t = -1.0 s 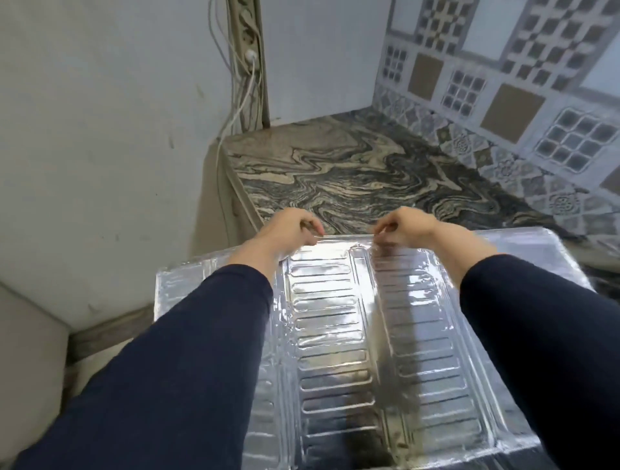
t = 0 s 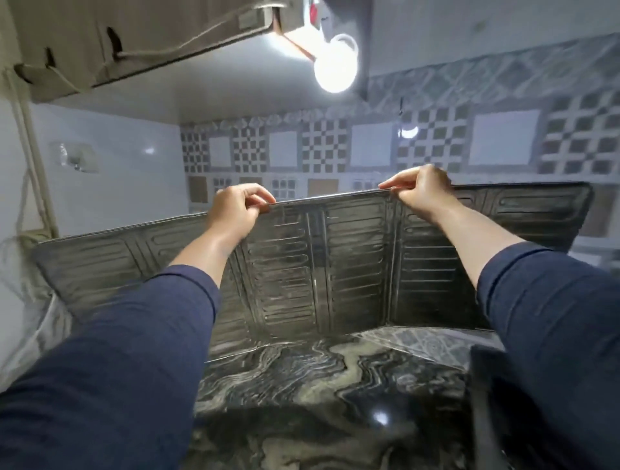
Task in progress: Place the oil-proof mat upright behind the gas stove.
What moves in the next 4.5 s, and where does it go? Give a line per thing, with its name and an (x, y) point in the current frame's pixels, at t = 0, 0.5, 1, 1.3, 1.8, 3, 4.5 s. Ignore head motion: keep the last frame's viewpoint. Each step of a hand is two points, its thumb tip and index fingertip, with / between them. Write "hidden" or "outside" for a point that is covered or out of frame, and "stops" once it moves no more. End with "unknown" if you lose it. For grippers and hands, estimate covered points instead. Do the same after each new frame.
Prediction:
silver foil folding oil-proof mat: (320, 269) (479, 264) (553, 297) (555, 318) (554, 322) (556, 320) (540, 319)
left hand: (249, 210)/(272, 203) (430, 207)/(435, 204) (505, 244)/(514, 243) (510, 268)/(520, 268) (513, 268)/(516, 262) (475, 260)/(472, 257) (478, 269)/(474, 262)
right hand: (397, 192)/(380, 186) (575, 193)/(559, 185) outside outside (557, 275)/(547, 271) (539, 261)/(527, 261) (529, 269)/(520, 264)

